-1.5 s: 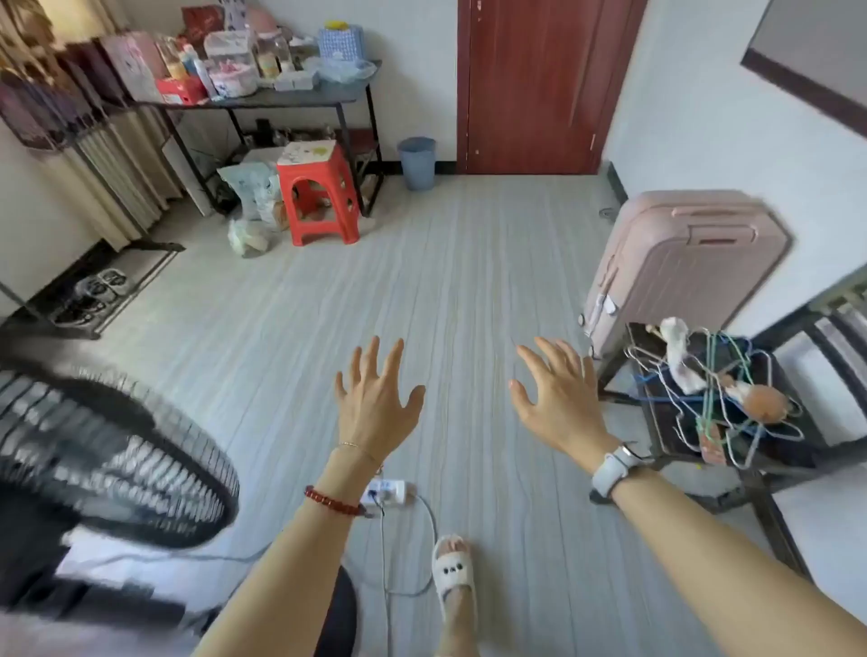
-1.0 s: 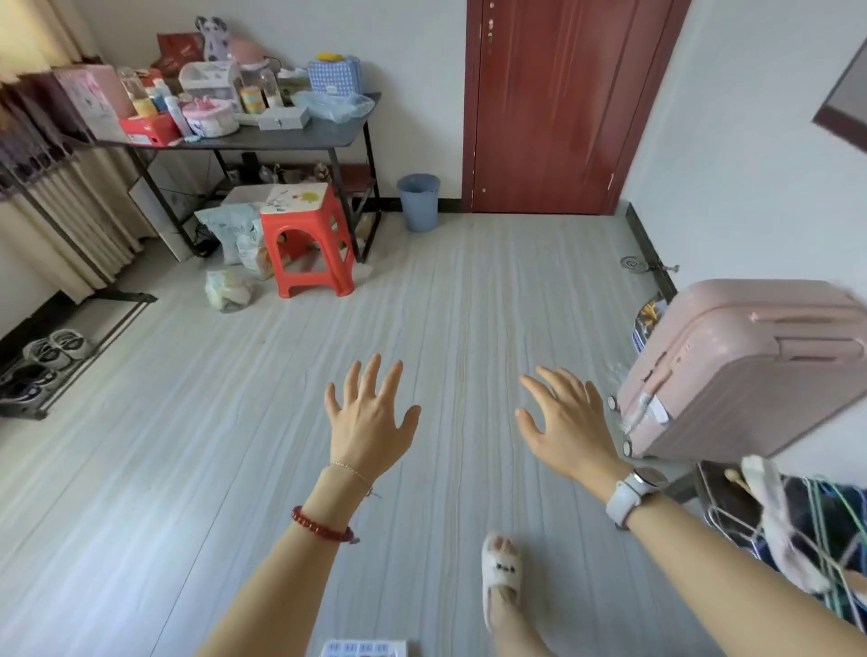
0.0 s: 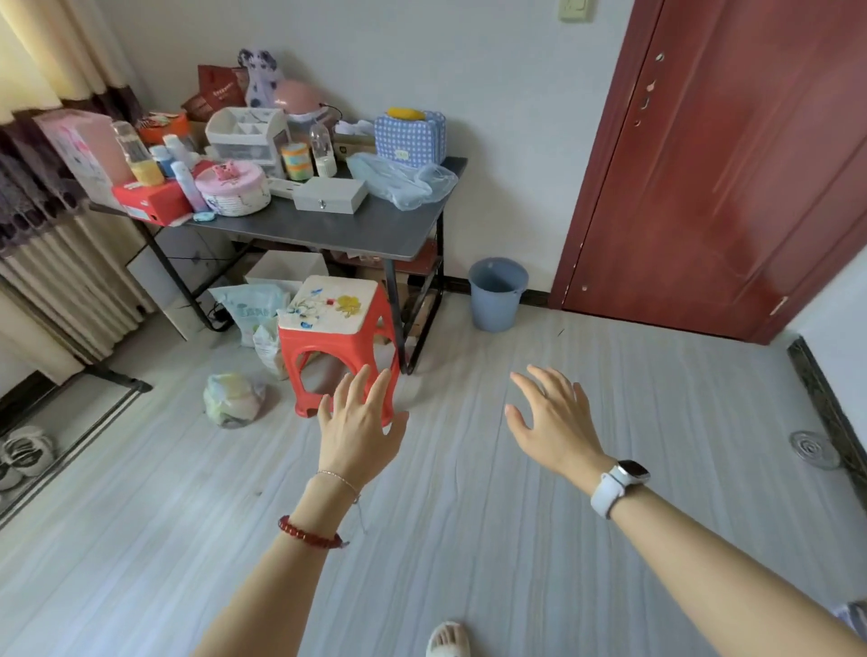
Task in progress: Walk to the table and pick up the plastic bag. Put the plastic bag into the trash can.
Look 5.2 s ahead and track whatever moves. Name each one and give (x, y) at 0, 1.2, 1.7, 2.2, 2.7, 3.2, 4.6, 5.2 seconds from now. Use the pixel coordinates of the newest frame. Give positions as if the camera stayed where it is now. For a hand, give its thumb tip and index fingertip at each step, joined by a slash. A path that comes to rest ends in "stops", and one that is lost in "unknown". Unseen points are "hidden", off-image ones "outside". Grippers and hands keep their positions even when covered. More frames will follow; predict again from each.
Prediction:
translucent light blue plastic bag: (404, 180) (404, 180) (404, 180) (419, 176) (513, 180) (507, 177) (500, 245) (494, 279)
left hand: (401, 412)/(386, 367) (425, 180)/(420, 171) (408, 178)/(385, 177) (428, 160)/(426, 168) (507, 171)/(506, 177) (506, 156)/(507, 168) (481, 243)/(475, 242) (488, 258)/(486, 259)
right hand: (509, 404)/(515, 374) (471, 168)/(474, 171) (436, 162)/(443, 162) (452, 184)/(443, 179) (554, 167)/(552, 171) (536, 184)/(536, 181) (505, 233)/(505, 233) (493, 266)/(493, 259)

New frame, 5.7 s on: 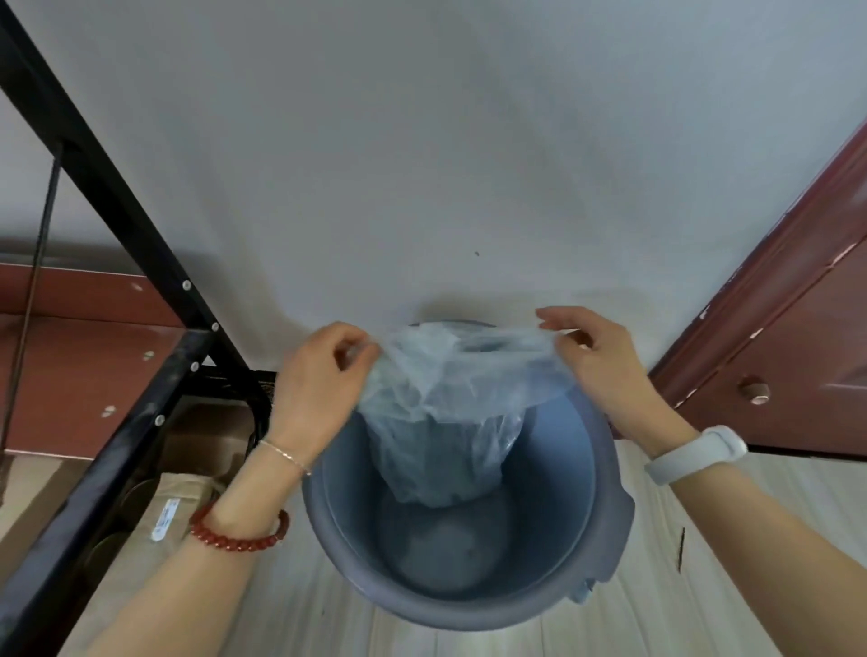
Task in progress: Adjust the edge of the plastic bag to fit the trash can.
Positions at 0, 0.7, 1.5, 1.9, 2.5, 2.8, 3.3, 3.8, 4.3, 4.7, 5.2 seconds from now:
translucent light blue plastic bag: (450, 404) (445, 391) (452, 410) (455, 419) (455, 409) (462, 423) (457, 429) (458, 420) (472, 430) (458, 427) (459, 449)
blue plastic trash can: (463, 481) (463, 481) (463, 481) (463, 481) (463, 481) (463, 481) (463, 481) (463, 481) (465, 436) (460, 442) (460, 467)
left hand: (372, 344)/(370, 343) (408, 302)/(420, 288) (362, 353)/(357, 326) (346, 405)/(336, 362) (352, 411)/(349, 409) (339, 501)/(348, 493) (352, 548)/(361, 546) (298, 500)/(323, 495) (463, 412)/(442, 369) (513, 553)/(517, 510) (433, 590)/(448, 507)
right hand: (562, 335)/(532, 308) (502, 309)/(481, 295) (539, 362)/(537, 336) (601, 399)/(589, 370) (593, 410)/(588, 405) (618, 501)/(617, 491) (595, 524)/(588, 519) (599, 522)/(594, 526) (613, 397)/(598, 405) (596, 448)/(589, 455) (580, 445)/(584, 392)

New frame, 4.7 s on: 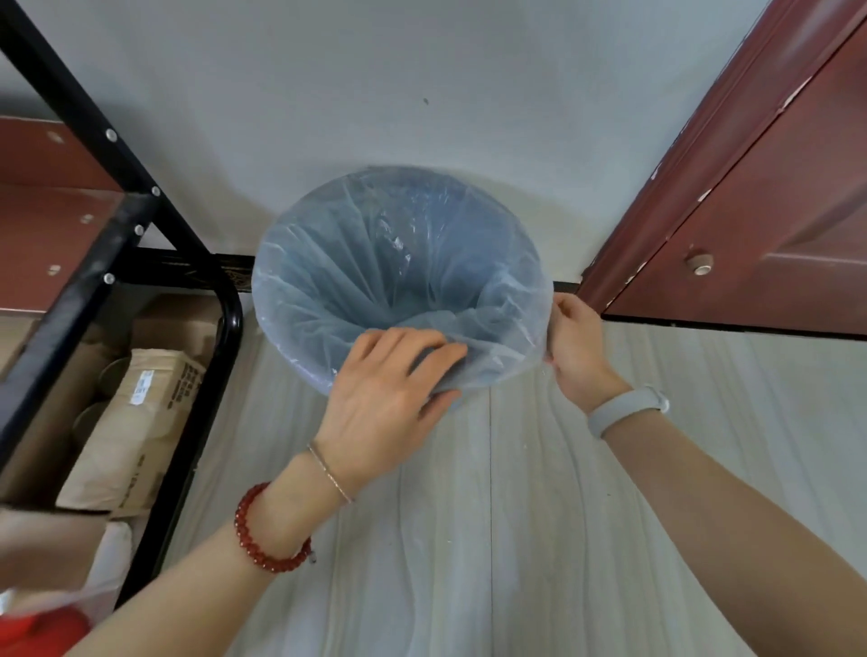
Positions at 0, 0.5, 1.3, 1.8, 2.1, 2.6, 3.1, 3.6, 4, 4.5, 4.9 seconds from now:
translucent light blue plastic bag: (404, 278) (403, 294) (452, 391) (442, 422) (444, 397) (441, 399) (442, 394) (449, 399) (450, 403) (452, 434) (463, 428)
blue plastic trash can: (404, 287) (400, 317) (452, 397) (440, 413) (430, 406) (428, 409) (436, 401) (447, 409) (448, 418) (453, 454) (469, 448)
left hand: (449, 378)/(454, 342) (384, 419)/(391, 342) (392, 219)/(384, 205) (365, 263)/(373, 239) (363, 267)/(372, 238) (361, 241)/(361, 264) (362, 215)/(356, 208) (361, 237)/(350, 231) (370, 253)/(359, 249) (348, 347)/(352, 276) (467, 273)/(471, 260)
right hand: (539, 304)/(530, 307) (516, 288)/(526, 242) (502, 237)/(494, 199) (400, 403)/(381, 355) (405, 440)/(370, 379) (469, 257)/(491, 234) (501, 224)/(512, 216) (535, 265)/(540, 266) (544, 271)/(559, 292) (514, 306)/(534, 266) (533, 290)/(550, 300)

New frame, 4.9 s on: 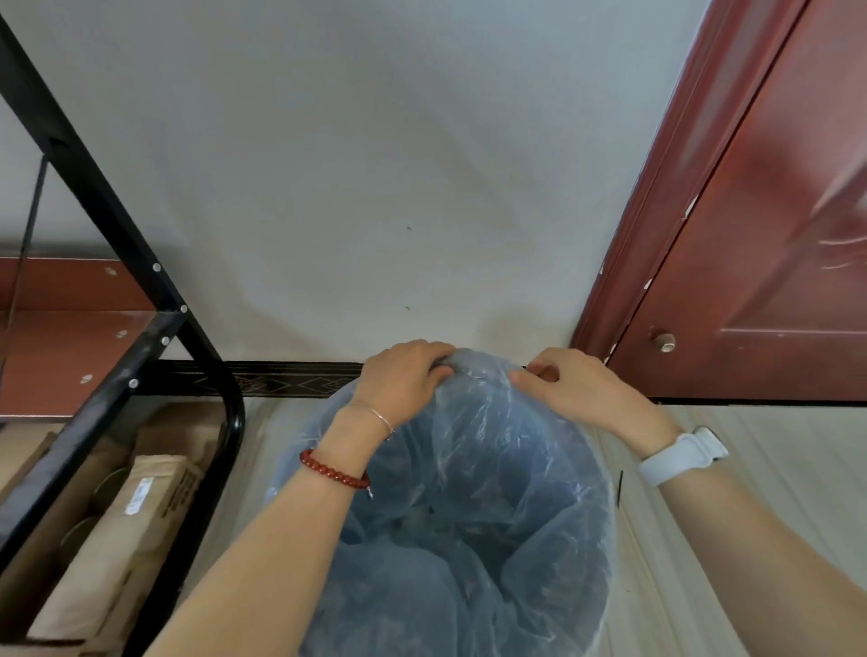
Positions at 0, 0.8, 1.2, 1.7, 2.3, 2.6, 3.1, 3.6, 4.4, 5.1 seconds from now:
translucent light blue plastic bag: (458, 508) (462, 501) (472, 517) (468, 521) (438, 496) (436, 513) (453, 501) (462, 507) (451, 496) (487, 508)
blue plastic trash can: (458, 511) (462, 504) (472, 519) (468, 524) (438, 499) (436, 515) (453, 504) (462, 509) (451, 499) (487, 511)
left hand: (450, 358)/(454, 348) (415, 333)/(415, 314) (418, 349)/(399, 351) (424, 354)/(403, 369) (334, 378)/(322, 391) (379, 384)/(376, 346) (412, 337)/(412, 324) (408, 335)/(393, 336) (348, 374)/(340, 377) (437, 336)/(435, 335)
right hand: (507, 367)/(526, 377) (502, 330)/(506, 318) (494, 356)/(508, 359) (508, 360)/(521, 376) (494, 353)/(499, 335) (492, 368)/(489, 362) (498, 344)/(493, 334) (505, 351)/(529, 378) (496, 353)/(499, 323) (519, 338)/(504, 313)

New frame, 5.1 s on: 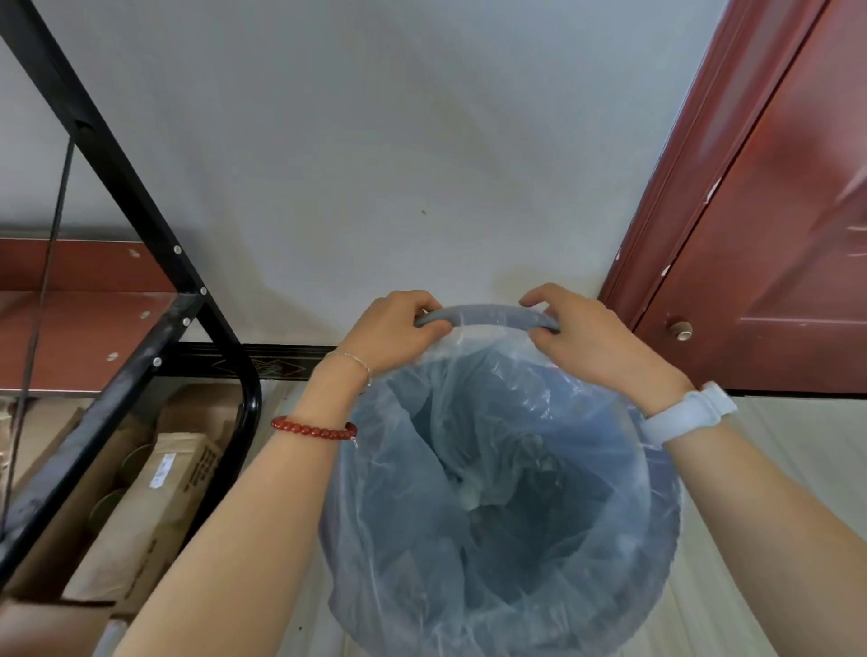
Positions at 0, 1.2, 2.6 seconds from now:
translucent light blue plastic bag: (499, 488) (485, 506) (494, 505)
blue plastic trash can: (499, 490) (485, 509) (494, 508)
left hand: (451, 319)/(449, 318) (403, 357)/(390, 349) (467, 331)/(457, 322)
right hand: (533, 321)/(519, 297) (553, 330)/(537, 333) (542, 347)/(549, 365)

